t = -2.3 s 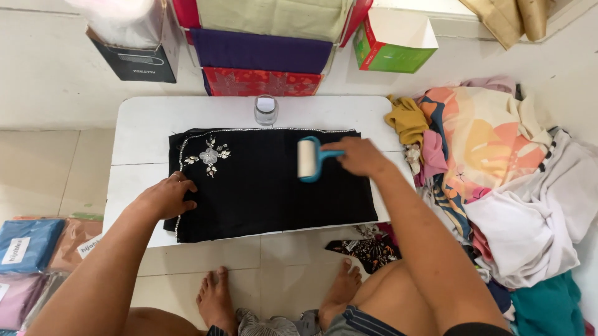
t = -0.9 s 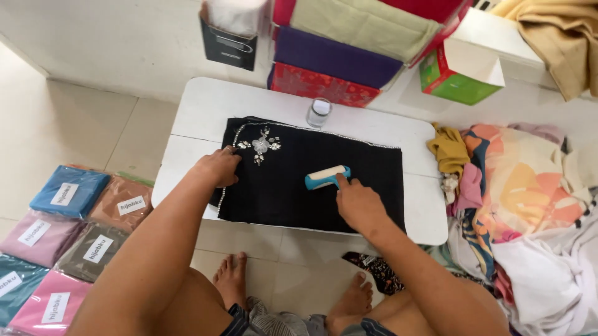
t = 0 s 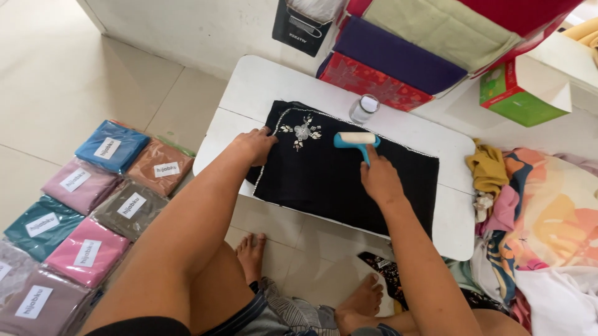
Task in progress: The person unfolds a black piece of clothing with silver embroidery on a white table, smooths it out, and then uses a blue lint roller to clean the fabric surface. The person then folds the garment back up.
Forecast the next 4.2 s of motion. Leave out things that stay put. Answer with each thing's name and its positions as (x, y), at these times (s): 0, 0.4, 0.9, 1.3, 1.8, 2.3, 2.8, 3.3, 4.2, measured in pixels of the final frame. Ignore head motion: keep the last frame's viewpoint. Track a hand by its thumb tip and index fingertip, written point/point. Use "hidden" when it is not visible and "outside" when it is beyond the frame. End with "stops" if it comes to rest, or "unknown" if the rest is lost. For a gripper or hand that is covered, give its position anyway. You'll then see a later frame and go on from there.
blue lint roller: (358, 141) (352, 195) (267, 186) (314, 181) (298, 176) (367, 160) (386, 172) (413, 175) (407, 165)
left hand: (260, 159)/(275, 141) (257, 155)/(276, 142) (255, 151)/(274, 143) (256, 149)/(273, 140) (256, 150)/(269, 141) (270, 168)/(275, 146) (269, 163)/(274, 145) stops
right hand: (366, 165)/(369, 149) (382, 203)/(366, 188) (296, 194)/(278, 182) (338, 189)/(325, 177) (324, 185)/(311, 171) (376, 175)/(376, 163) (410, 186)/(400, 169) (442, 189)/(430, 171) (432, 178)/(422, 162)

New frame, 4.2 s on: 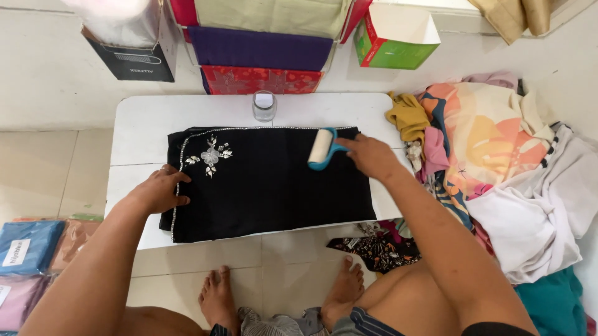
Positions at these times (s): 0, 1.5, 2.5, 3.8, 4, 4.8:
blue lint roller: (324, 149) (281, 169) (220, 193) (194, 198) (191, 199) (223, 207)
left hand: (187, 201)/(187, 182) (186, 200)/(185, 179) (168, 207)/(166, 187) (162, 205)/(165, 185) (166, 201)/(170, 186) (210, 157)/(214, 149)
right hand: (352, 153)/(338, 141) (306, 165)/(289, 159) (244, 187)/(223, 182) (214, 196)/(196, 189) (213, 199)/(195, 190) (222, 213)/(211, 202)

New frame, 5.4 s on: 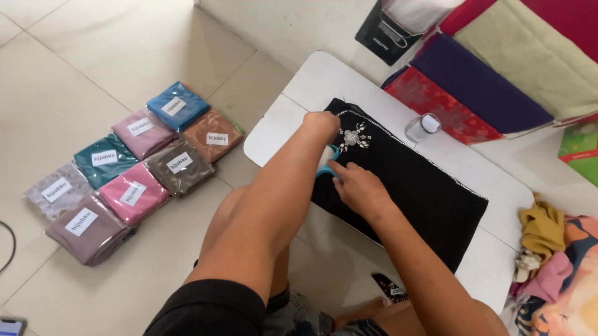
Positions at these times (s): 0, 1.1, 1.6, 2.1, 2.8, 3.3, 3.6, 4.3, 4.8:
blue lint roller: (327, 161) (316, 172) (328, 181) (432, 243) (467, 256) (470, 196) (459, 211) (374, 143) (348, 122)
left hand: (328, 130)/(331, 132) (321, 144)/(323, 144) (306, 156)/(321, 146) (289, 168)/(320, 143) (315, 150)/(319, 140) (318, 147)/(320, 137) (318, 145)/(320, 137) (307, 129)/(317, 129) (304, 124)/(311, 123)
right hand: (340, 180)/(332, 164) (338, 184)/(326, 167) (352, 199)/(339, 179) (458, 263)/(446, 240) (492, 269)/(483, 253) (479, 214)/(482, 206) (483, 217)/(480, 212) (394, 150)/(389, 137) (361, 121)/(357, 112)

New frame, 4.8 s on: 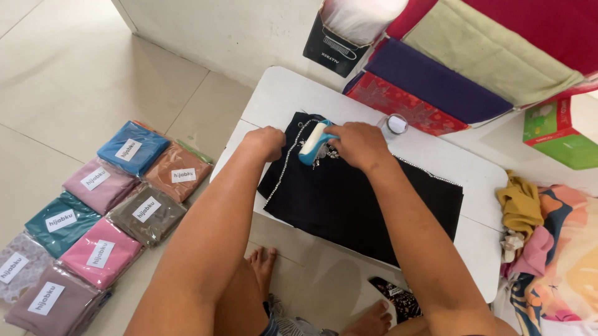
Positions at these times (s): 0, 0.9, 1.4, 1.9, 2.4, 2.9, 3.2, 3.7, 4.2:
black cloth with silver embroidery: (353, 196) (353, 196) (353, 196) (353, 196) (370, 221) (390, 222) (417, 172) (405, 219) (398, 265)
blue lint roller: (316, 141) outside outside stops
left hand: (272, 149)/(280, 146) (293, 139)/(298, 120) (305, 130)/(315, 111) (309, 134)/(317, 122) (304, 155)/(308, 151) (303, 138)/(310, 130) (291, 114)/(316, 105) (289, 148)/(292, 141) (445, 250)/(469, 203)
right hand: (329, 139)/(323, 130) outside (452, 181)/(457, 168) (440, 195)/(445, 190) (473, 241)/(468, 231) (528, 237)/(536, 231) (564, 224)/(575, 216) (551, 246)/(561, 237) (453, 236)/(461, 221)

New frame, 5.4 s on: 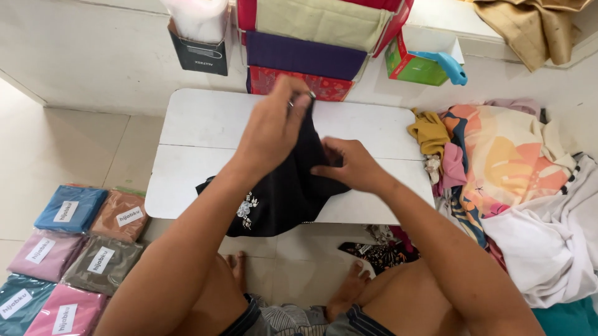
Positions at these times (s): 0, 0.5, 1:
black cloth with silver embroidery: (288, 185) (247, 143) (230, 135)
left hand: (304, 96)/(303, 92) (71, 14)/(78, 13) (39, 23)/(44, 15)
right hand: (312, 174)/(317, 151) (346, 148)/(351, 151) (473, 92)/(467, 90)

